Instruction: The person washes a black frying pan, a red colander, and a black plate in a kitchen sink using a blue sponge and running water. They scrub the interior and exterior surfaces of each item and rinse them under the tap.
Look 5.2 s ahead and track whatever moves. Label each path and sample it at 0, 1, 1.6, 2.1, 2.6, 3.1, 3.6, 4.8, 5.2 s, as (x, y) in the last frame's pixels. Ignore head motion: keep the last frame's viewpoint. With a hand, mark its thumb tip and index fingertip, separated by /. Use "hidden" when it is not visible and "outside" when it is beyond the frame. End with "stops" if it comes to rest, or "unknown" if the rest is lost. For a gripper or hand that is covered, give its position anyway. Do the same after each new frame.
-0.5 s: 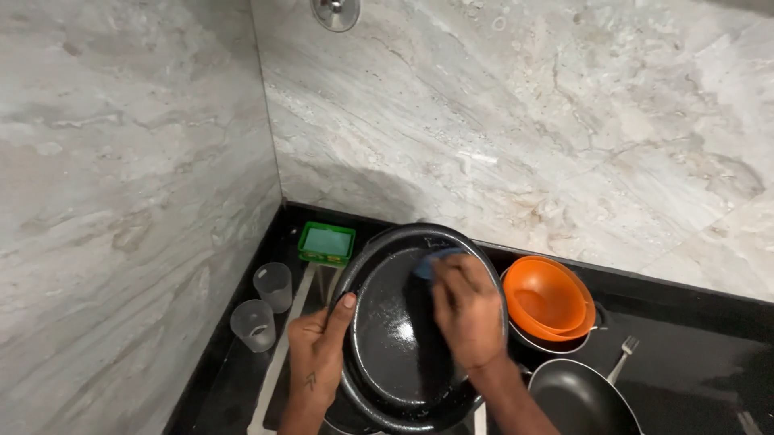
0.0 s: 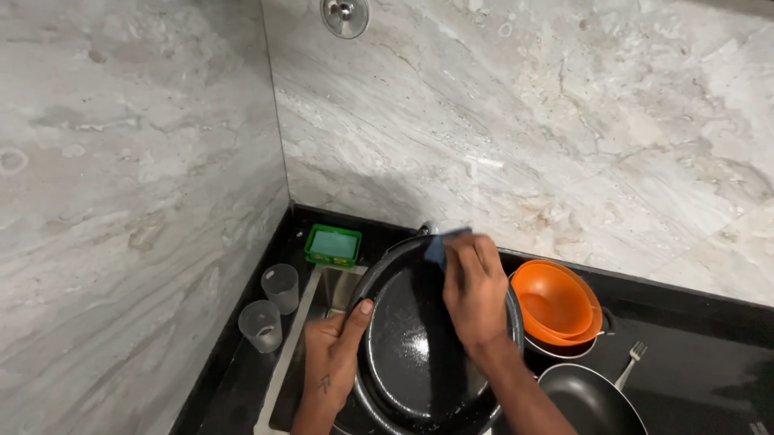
black plate: (435, 336) (437, 330) (436, 325) (417, 300) (393, 286) (386, 294) (404, 295) (419, 309) (426, 322)
blue sponge: (445, 247) (372, 314) (392, 313) (357, 343) (361, 370) (426, 347) (449, 308) (442, 280) (428, 279)
left hand: (365, 307)/(344, 355) (358, 293)/(340, 343) (354, 284)/(341, 334) (332, 275)/(328, 325) (303, 273)/(306, 326) (296, 276)/(300, 333) (313, 274)/(313, 328) (343, 275)/(330, 327) (355, 281)/(338, 327)
right hand: (447, 260)/(442, 248) (388, 317)/(380, 304) (409, 327)/(392, 306) (375, 357)/(359, 335) (376, 380)/(365, 361) (445, 357)/(430, 343) (460, 316)/(457, 302) (448, 295)/(445, 275) (434, 291)/(429, 275)

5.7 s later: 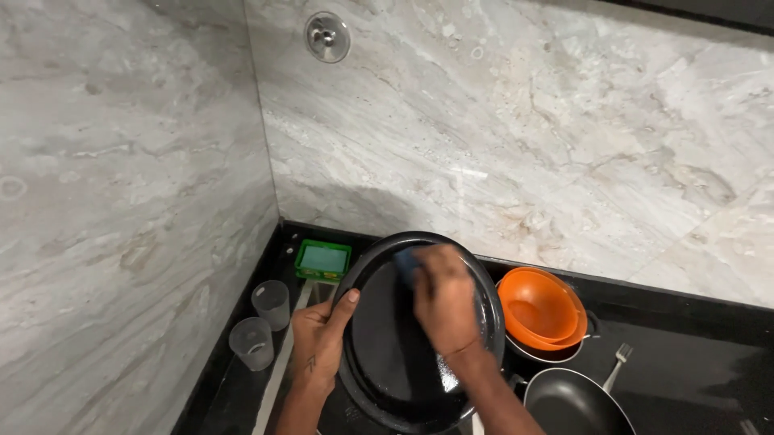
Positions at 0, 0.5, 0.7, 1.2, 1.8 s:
black plate: (418, 332) (383, 320) (385, 323) (384, 334) (364, 343)
blue sponge: (408, 263) (433, 351) (457, 333) (462, 329) hidden
left hand: (353, 292)/(337, 335) (312, 294)/(303, 340) (312, 306)/(304, 346) (329, 344)/(335, 363) (312, 321)/(346, 324)
right hand: (421, 277)/(416, 260) (447, 363)/(438, 348) (460, 333)/(465, 322) (455, 330)/(462, 311) (388, 392)/(377, 374)

